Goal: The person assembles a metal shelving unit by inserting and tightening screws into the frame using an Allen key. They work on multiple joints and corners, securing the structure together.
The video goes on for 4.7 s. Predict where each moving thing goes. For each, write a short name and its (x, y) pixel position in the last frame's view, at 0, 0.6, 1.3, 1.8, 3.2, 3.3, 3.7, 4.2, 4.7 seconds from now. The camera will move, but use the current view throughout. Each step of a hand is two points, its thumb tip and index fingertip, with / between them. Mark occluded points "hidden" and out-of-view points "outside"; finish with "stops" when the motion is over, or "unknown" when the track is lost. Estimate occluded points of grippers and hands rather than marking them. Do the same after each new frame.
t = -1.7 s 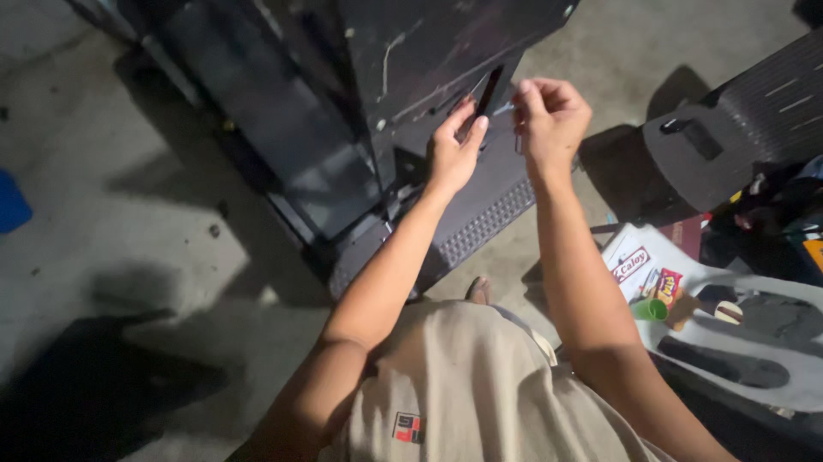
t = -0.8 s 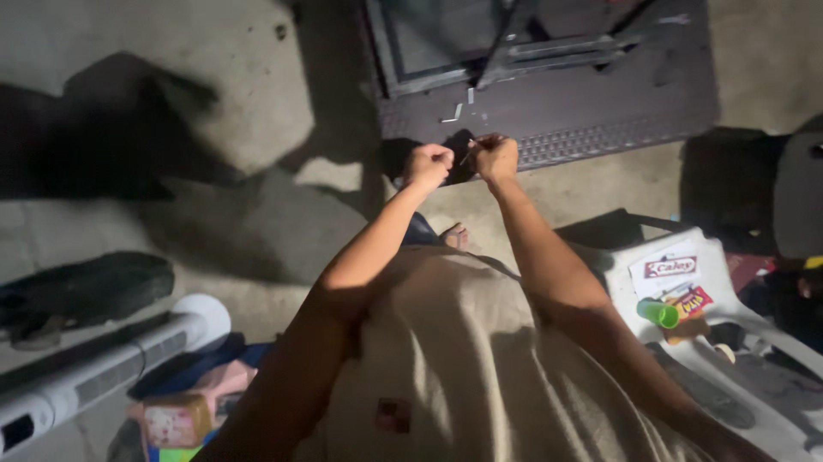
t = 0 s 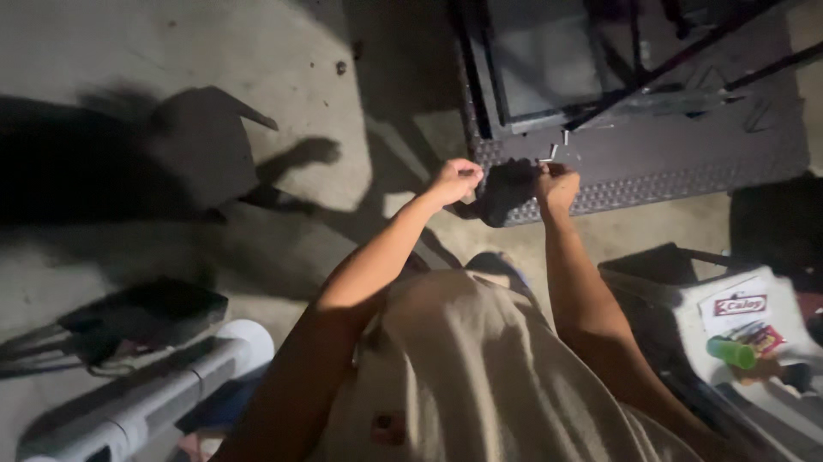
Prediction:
black-framed ribbed translucent panel with gold knob: (543, 54) (543, 54) (543, 54) outside outside outside outside outside (496, 84)
left hand: (482, 173)/(481, 174) (464, 92)/(468, 91) outside outside outside outside outside outside (449, 99)/(480, 62)
right hand: (543, 163)/(542, 164) (507, 77)/(508, 85) (544, 21)/(558, 24) outside outside outside outside outside (423, 160)/(444, 124)

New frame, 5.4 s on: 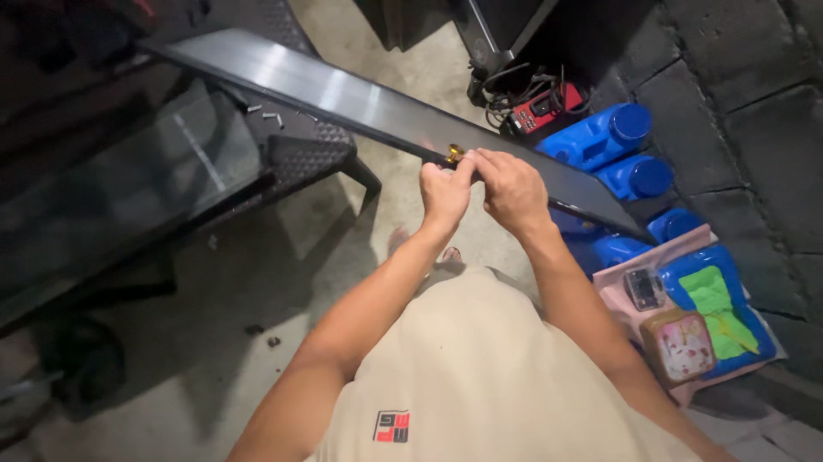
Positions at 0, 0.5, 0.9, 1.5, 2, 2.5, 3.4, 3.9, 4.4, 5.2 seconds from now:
black-framed ribbed translucent panel with gold knob: (431, 132) (435, 33) outside outside outside outside outside outside outside outside
left hand: (472, 154)/(467, 159) (461, 45)/(453, 55) outside outside outside outside outside outside outside outside
right hand: (491, 183)/(472, 155) (473, 79)/(462, 52) outside outside outside outside outside outside outside outside

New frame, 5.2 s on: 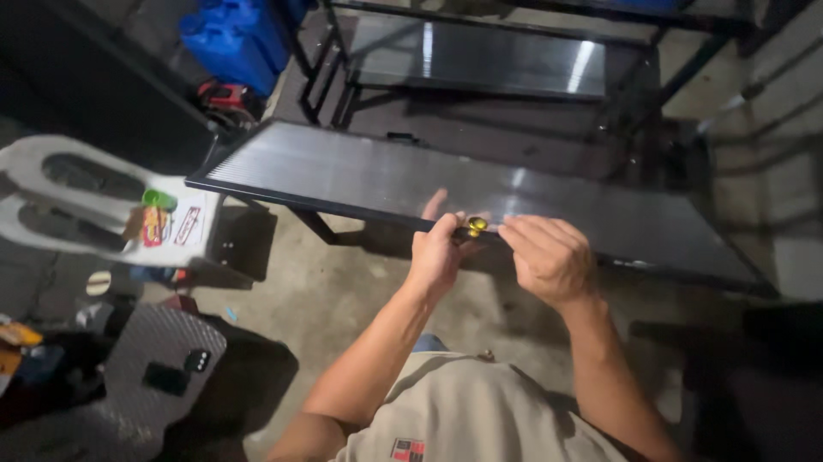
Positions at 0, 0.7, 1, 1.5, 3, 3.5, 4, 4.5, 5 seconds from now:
black-framed ribbed translucent panel with gold knob: (473, 195) (484, 109) (481, 27) outside outside outside outside outside outside
left hand: (456, 218)/(445, 190) (458, 177)/(442, 110) (459, 116)/(453, 44) (431, 27)/outside outside outside outside outside outside
right hand: (520, 243)/(504, 228) (552, 218)/(548, 193) (558, 177)/(553, 150) (523, 79)/(512, 52) outside outside outside outside outside

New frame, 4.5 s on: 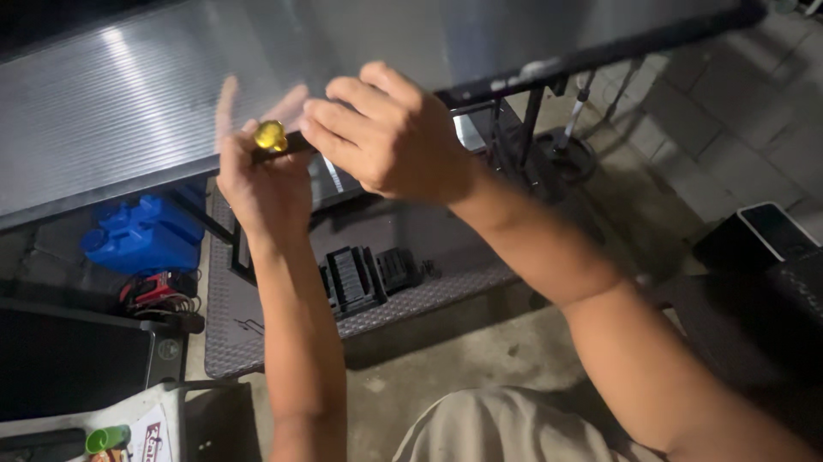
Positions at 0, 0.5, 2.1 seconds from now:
black-framed ribbed translucent panel with gold knob: (270, 67) (260, 27) (278, 11)
left hand: (245, 134)/(234, 84) (240, 86)/(229, 40) (458, 2)/outside
right hand: (329, 135)/(315, 115) (337, 75)/(319, 66) unknown

